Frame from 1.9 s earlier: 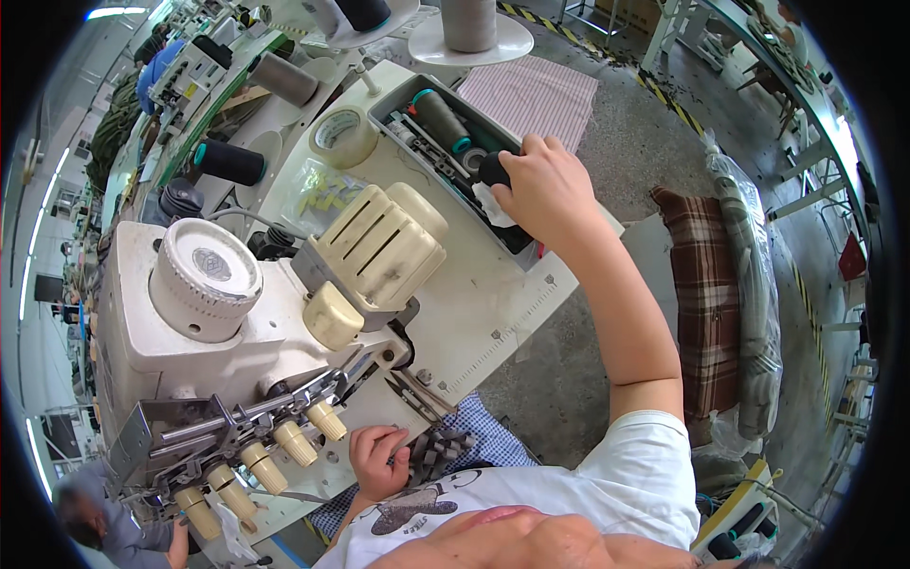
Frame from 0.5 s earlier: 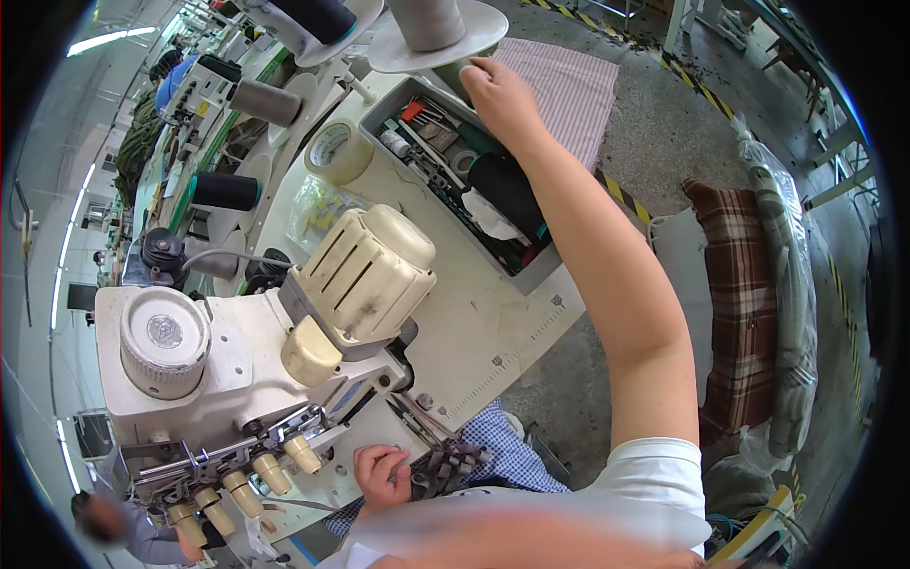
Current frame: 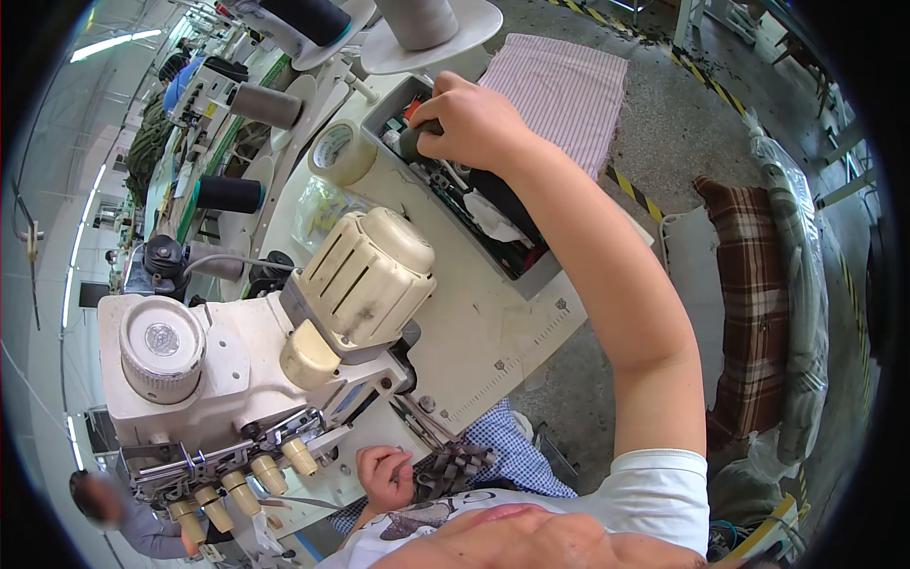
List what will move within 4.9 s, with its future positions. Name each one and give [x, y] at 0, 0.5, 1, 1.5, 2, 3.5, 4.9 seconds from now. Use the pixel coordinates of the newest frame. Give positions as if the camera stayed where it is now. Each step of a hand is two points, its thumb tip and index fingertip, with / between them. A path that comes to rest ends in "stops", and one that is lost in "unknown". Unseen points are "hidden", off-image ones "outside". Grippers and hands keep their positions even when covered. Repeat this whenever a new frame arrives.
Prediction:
olive green thread cone: [421, 139] [422, 118] [410, 123] hidden hidden hidden hidden
left hand: [412, 463]/[407, 455] [414, 462]/[411, 454] [420, 458]/[418, 449] [432, 448]/[426, 441] [436, 442]/[430, 436] [434, 456]/[433, 452] [194, 488]/[190, 484]
right hand: [429, 138]/[417, 123] [435, 151]/[432, 142] [433, 150]/[431, 148] [441, 109]/[440, 96] [456, 106]/[460, 94] [512, 275]/[515, 298] [191, 467]/[196, 476]

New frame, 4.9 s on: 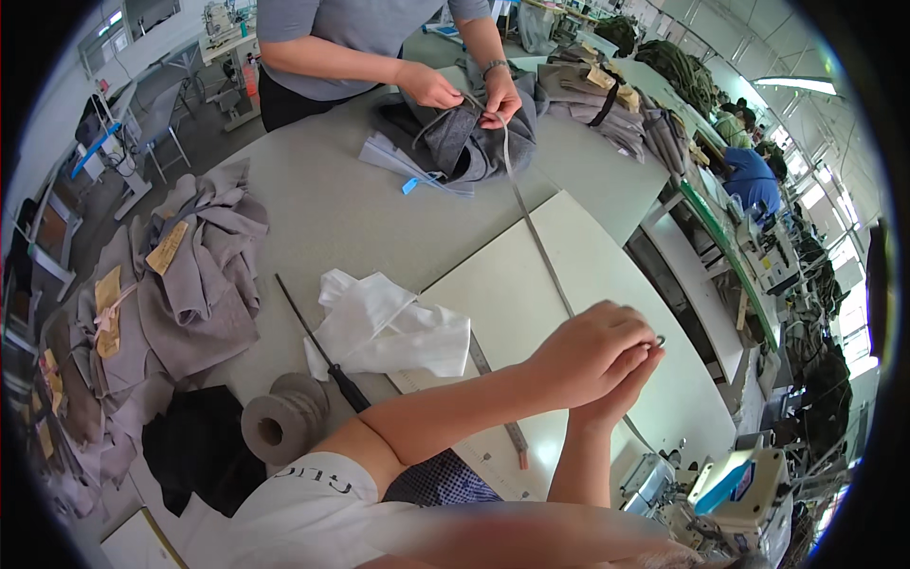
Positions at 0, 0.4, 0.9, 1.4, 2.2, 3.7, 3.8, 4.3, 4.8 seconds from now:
slotted metal folder attachment: [658, 341] [571, 192] [503, 202] [486, 219] stops
left hand: [640, 355]/[646, 343] [557, 218]/[556, 181] [491, 205]/[501, 200] [471, 220]/[487, 218] stops
right hand: [661, 353]/[632, 333] [577, 204]/[532, 221] [503, 206]/[480, 219] [484, 225]/[470, 238] [485, 225]/[478, 240] stops

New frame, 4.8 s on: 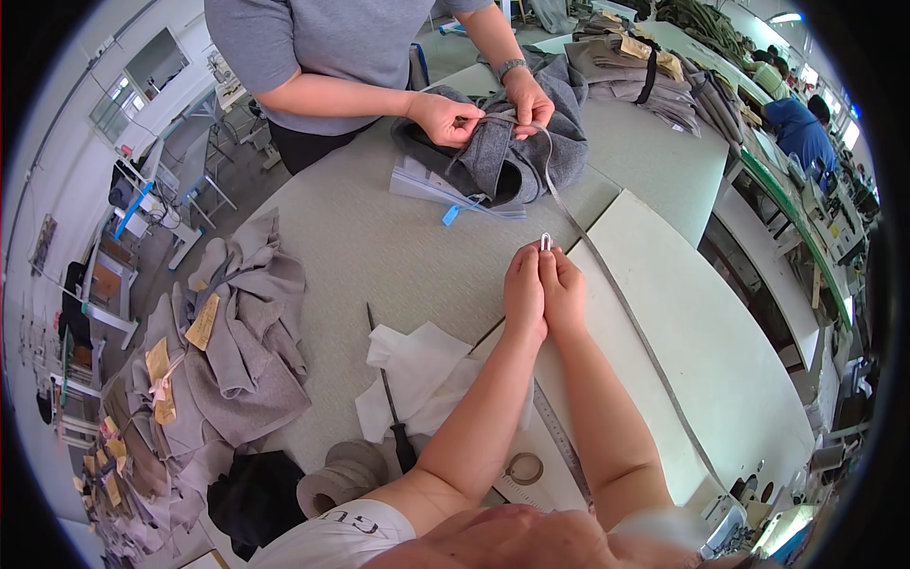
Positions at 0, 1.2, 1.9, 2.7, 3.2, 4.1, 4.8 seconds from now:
slotted metal folder attachment: [546, 245] [565, 258] outside hidden outside outside outside
long gray fabric strip: [623, 299] [635, 357] [631, 340] [674, 420] stops
left hand: [530, 247]/[548, 240] [516, 241]/[536, 236] [596, 237]/[594, 225] outside outside outside/[685, 559] outside/[674, 563]
right hand: [544, 251]/[536, 264] [565, 254]/[545, 260] outside outside outside outside outside

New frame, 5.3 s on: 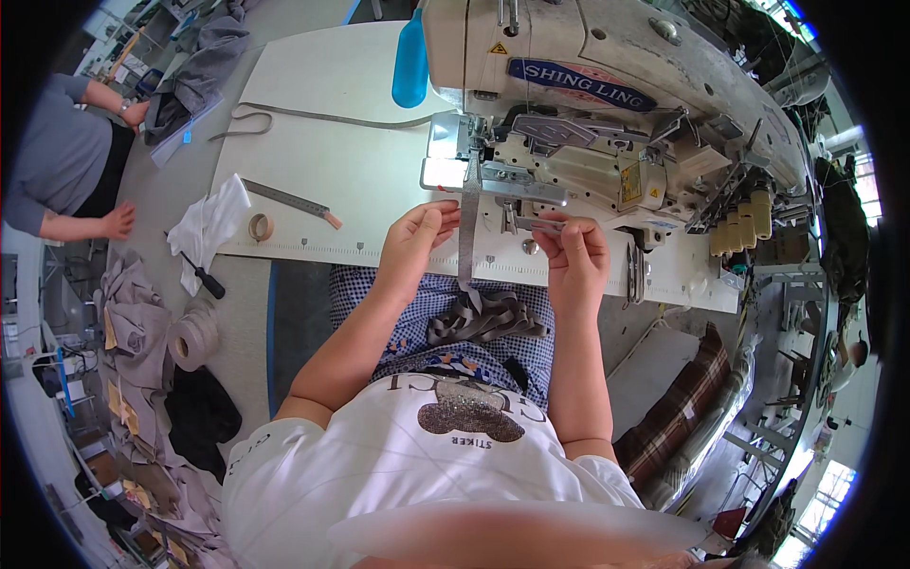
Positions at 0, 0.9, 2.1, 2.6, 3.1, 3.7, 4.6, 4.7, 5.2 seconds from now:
slotted metal folder attachment: [528, 222] [535, 262] [491, 246] stops
black thread snips: [636, 273] [636, 273] [643, 265] [556, 308] [260, 194] [262, 171] [261, 161] stops
long gray fabric strip: [313, 115] [313, 115] [313, 115] [308, 123] [294, 125] [291, 126] [299, 122] [301, 122] [310, 121]
left hand: [434, 205]/[454, 205] [432, 220]/[442, 217] [313, 151]/[320, 144] [229, 154]/[234, 148] [222, 155]/[232, 152] [240, 148]/[238, 146] stops
right hand: [574, 224]/[564, 226] [558, 251]/[556, 256] [638, 274]/[648, 267] [566, 296]/[561, 287] [274, 184]/[267, 196] [271, 161]/[267, 169] stops

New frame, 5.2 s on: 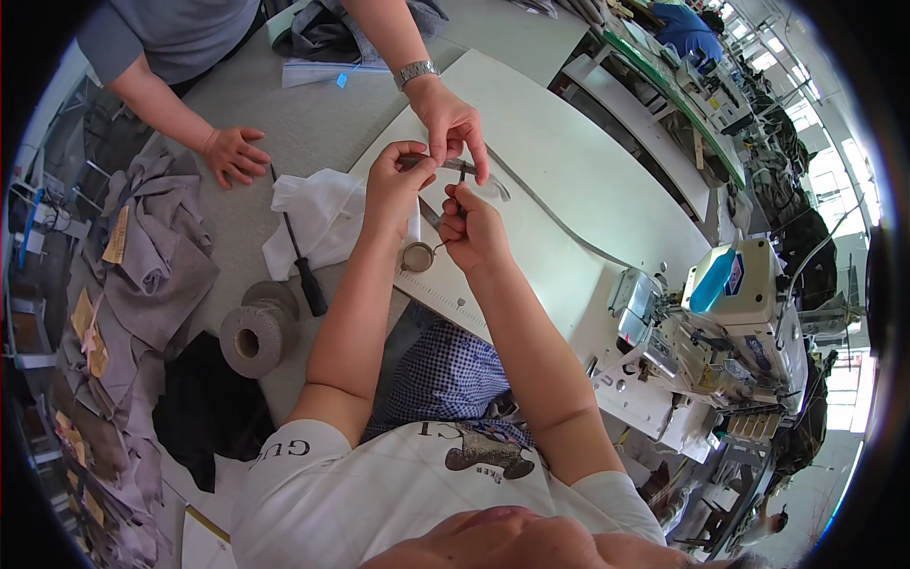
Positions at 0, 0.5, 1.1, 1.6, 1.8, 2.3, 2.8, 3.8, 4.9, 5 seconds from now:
black thread snips: [461, 189] [485, 315] [668, 428] [680, 426] stops
long gray fabric strip: [522, 185] [508, 166] stops
short gray fabric strip piece: hidden [386, 150] hidden hidden hidden hidden hidden [508, 305] [493, 301] [491, 300]
left hand: [434, 159]/[424, 147] [407, 145]/[391, 135] [498, 234]/[502, 221] [508, 274]/[505, 262] [504, 275]/[501, 264] [502, 280]/[499, 270] [529, 294]/[513, 287] [525, 298]/[511, 292] [503, 294]/[501, 293] [502, 291]/[498, 290]
right hand: [458, 184]/[450, 189] [486, 316]/[464, 320] [659, 432]/[669, 427] [677, 425]/[686, 420] [714, 438]/[719, 436] [727, 413]/[732, 410] [719, 381]/[725, 387] [732, 385]/[728, 394] [734, 343]/[734, 342] [729, 346]/[732, 344]

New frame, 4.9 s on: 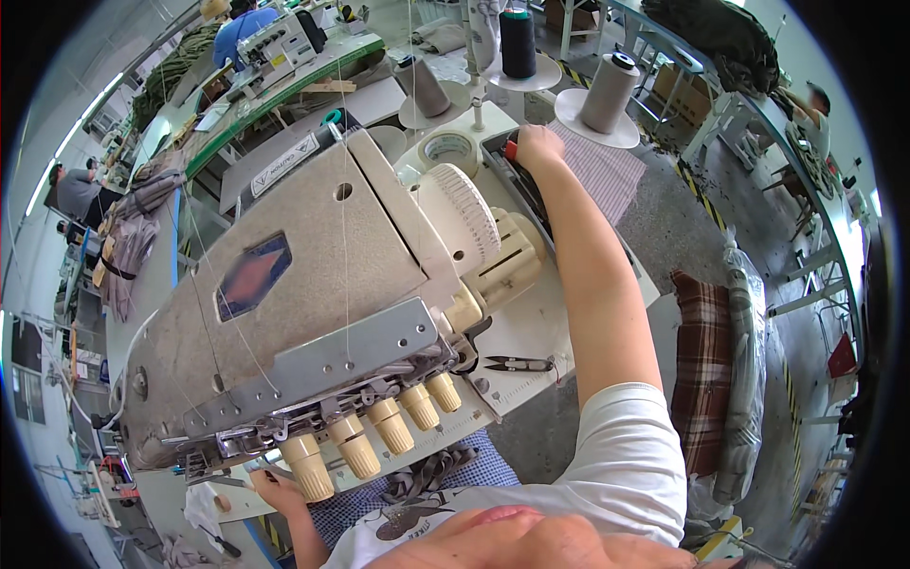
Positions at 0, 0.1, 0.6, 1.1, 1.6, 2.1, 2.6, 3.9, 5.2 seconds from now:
short gray fabric strip piece: [270, 477] [270, 477] [269, 476] [269, 472] [277, 480] [288, 490] [277, 472] [263, 456] [261, 463]
orange hex key set: [510, 149] [509, 148] [516, 131] [529, 155] [495, 405] [298, 498] [282, 481] [268, 467] [261, 474]
left hand: [270, 466]/[271, 465] [268, 465]/[269, 466] [269, 465]/[271, 468] [271, 464]/[268, 460] [275, 481]/[277, 474] [280, 497]/[296, 472] [273, 481]/[275, 455] [268, 465]/[258, 442] [272, 471]/[240, 442]
right hand: [521, 145]/[524, 141] [520, 155]/[526, 145] [517, 141]/[523, 134] [536, 165]/[546, 156] [502, 407]/[504, 402] [310, 501]/[313, 494] [305, 490]/[307, 481] [288, 474]/[294, 467] [264, 467]/[254, 457]

